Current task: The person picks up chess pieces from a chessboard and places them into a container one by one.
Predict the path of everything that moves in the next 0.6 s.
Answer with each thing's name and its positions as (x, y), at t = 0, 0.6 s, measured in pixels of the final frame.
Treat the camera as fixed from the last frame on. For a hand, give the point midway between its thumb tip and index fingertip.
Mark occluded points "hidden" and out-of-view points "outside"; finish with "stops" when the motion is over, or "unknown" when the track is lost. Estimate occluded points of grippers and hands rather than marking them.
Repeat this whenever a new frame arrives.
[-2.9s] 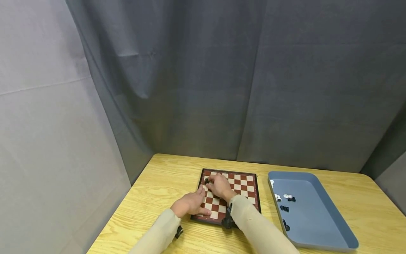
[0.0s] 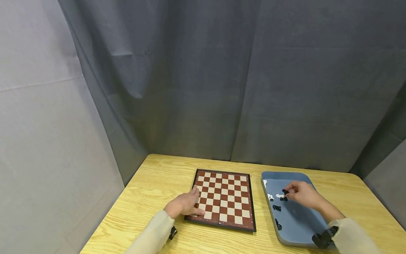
black chess piece: (285, 191) (294, 201)
right hand: (290, 192) (299, 201)

